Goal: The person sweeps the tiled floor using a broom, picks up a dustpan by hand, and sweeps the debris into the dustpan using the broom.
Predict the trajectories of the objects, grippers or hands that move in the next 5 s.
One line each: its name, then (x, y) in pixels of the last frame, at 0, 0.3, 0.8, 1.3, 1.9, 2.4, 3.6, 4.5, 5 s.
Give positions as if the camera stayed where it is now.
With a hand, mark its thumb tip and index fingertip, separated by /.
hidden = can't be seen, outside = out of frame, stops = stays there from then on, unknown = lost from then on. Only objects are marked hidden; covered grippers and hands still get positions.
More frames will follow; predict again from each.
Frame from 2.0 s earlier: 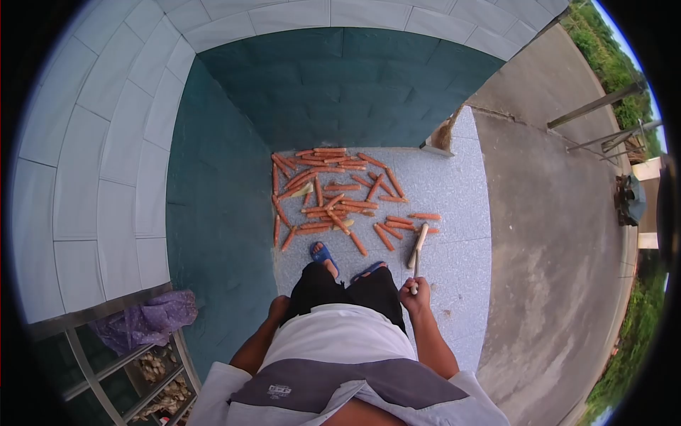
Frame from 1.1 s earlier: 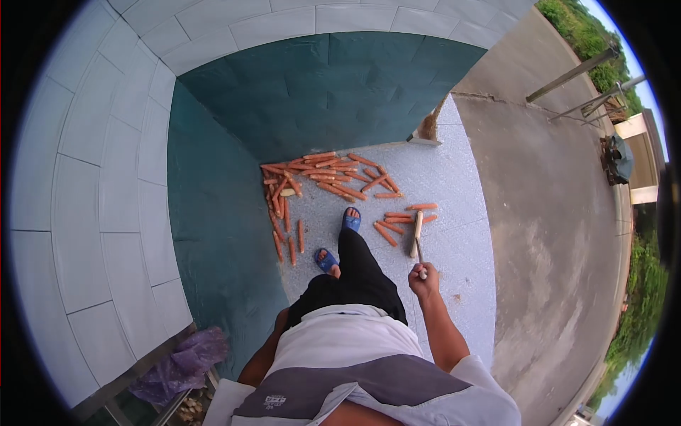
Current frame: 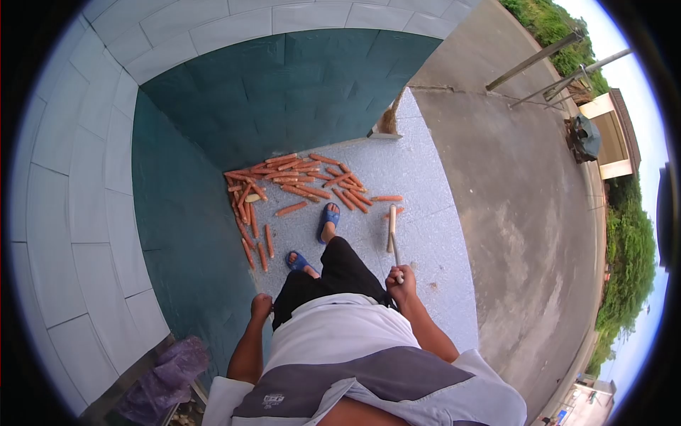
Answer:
long-handled brush broom: (394, 243) (393, 234) (375, 201) (363, 193) (372, 205) (425, 239) (452, 181) (443, 180) (432, 175)
left hand: (270, 299)/(271, 301) (286, 294)/(287, 293) (282, 308)/(285, 307) (278, 289)/(278, 293) (271, 290)/(273, 294) (287, 284)/(288, 288) (347, 231)/(348, 233) (351, 258)/(350, 258) (347, 259)/(347, 261)
right hand: (399, 267)/(398, 268) (395, 258)/(396, 259) (383, 234)/(384, 236) (375, 219)/(375, 221) (388, 248)/(385, 249) (421, 278)/(417, 278) (447, 197)/(448, 197) (450, 192)/(450, 193) (431, 187)/(432, 187)

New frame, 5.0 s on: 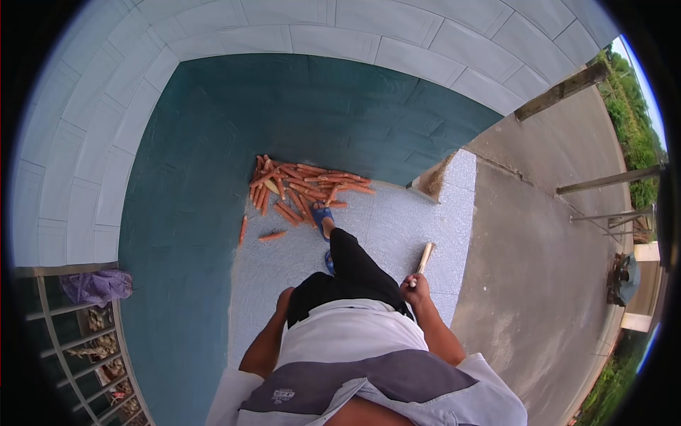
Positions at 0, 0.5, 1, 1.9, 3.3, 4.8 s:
long-handled brush broom: (421, 265) (392, 277) (288, 327) (304, 349) (242, 331) (264, 294)
left hand: (297, 294)/(298, 295) (302, 325)/(306, 324) (301, 364)/(305, 363) (237, 370)/(237, 369) unknown
right hand: (413, 276)/(413, 277) (405, 291)/(402, 291) (331, 360)/(327, 363) (328, 380)/(321, 382) (256, 351)/(255, 354) (303, 321)/(293, 321)

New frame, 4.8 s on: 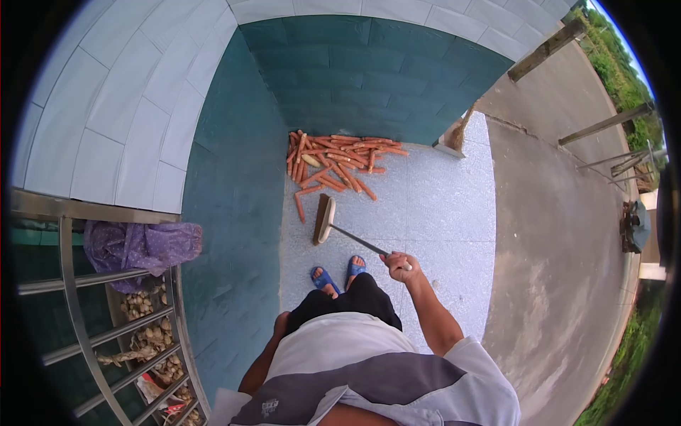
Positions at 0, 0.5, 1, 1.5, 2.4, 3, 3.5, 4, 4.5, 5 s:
long-handled brush broom: (348, 235) (345, 248) (380, 266) (382, 266) (329, 231) (314, 224) (305, 233) (289, 229) (276, 248) (363, 269)
left hand: (294, 318)/(293, 318) (291, 319)/(291, 319) (291, 317)/(291, 317) (291, 314)/(289, 312) (288, 298)/(287, 300) (276, 321)/(275, 321) (279, 323)/(278, 323) (273, 332)/(273, 332) (279, 323)/(278, 321) (281, 321)/(279, 323)
right hand: (393, 254)/(384, 255) (374, 276)/(368, 277) (397, 300)/(391, 300) (407, 295)/(400, 294) (347, 269)/(345, 270) (344, 240)/(343, 244) (331, 258)/(331, 263) (315, 239)/(308, 242) (308, 264)/(300, 268) (407, 292)/(398, 296)

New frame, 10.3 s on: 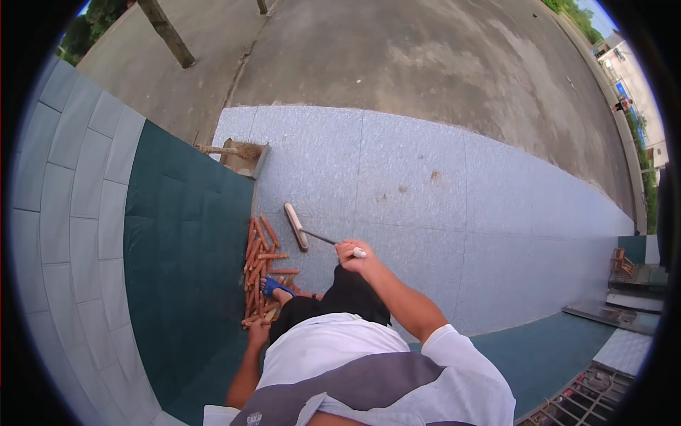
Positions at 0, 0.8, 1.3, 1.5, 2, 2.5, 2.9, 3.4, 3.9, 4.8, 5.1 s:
long-handled brush broom: (314, 235) (326, 211) (298, 185) (348, 178) (351, 176) (354, 194) (377, 201) (278, 151) (337, 164) (318, 132) (308, 121)
left hand: (269, 320)/(270, 319) (296, 294)/(297, 293) (272, 293)/(272, 292) (269, 271)/(267, 272) (269, 268)/(268, 269) (272, 283)/(273, 281) (266, 276)/(268, 274) (247, 267)/(248, 268) (234, 219)/(235, 219) (205, 143)/(202, 142) (206, 149)/(203, 150)
right hand: (347, 240)/(343, 244) (342, 233)/(343, 235) (336, 184)/(327, 186) (397, 188)/(386, 189) (349, 200)/(350, 203) (392, 206)/(386, 205) (391, 220)/(388, 221) (308, 165)/(303, 166) (375, 180)/(368, 181) (340, 150)/(335, 151) (319, 138)/(315, 140)

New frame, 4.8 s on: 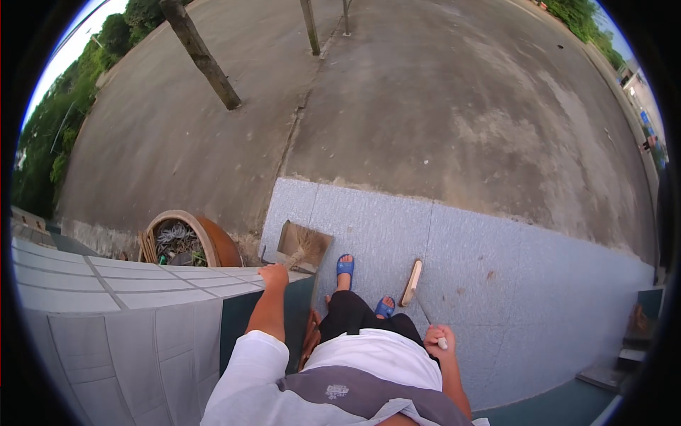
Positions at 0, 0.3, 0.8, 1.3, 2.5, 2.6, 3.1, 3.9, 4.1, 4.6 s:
long-handled brush broom: (419, 299) (410, 284) (395, 265) (394, 264) (387, 259) (387, 257) (385, 257) (382, 259) (386, 262) (369, 218)
straw hand broom: (295, 258) (298, 256) (267, 205) (254, 259) (273, 264) (268, 259) (241, 243) (260, 243) stops
left hand: (280, 273)/(277, 269) (281, 275)/(275, 271) (240, 218)/(237, 223) (238, 260)/(235, 260) (285, 276)/(284, 272) (276, 274)/(275, 271) (210, 232)/(209, 232) (275, 251)/(270, 253) (273, 246)/(270, 253) (272, 238)/(267, 244)
right hand: (439, 326)/(436, 328) (423, 314)/(419, 315) (402, 286)/(399, 287) (407, 294)/(403, 295) (403, 289)/(398, 289) (403, 289)/(398, 289) (398, 286)/(395, 286) (401, 291)/(396, 292) (407, 295)/(402, 293) (385, 254)/(378, 253)

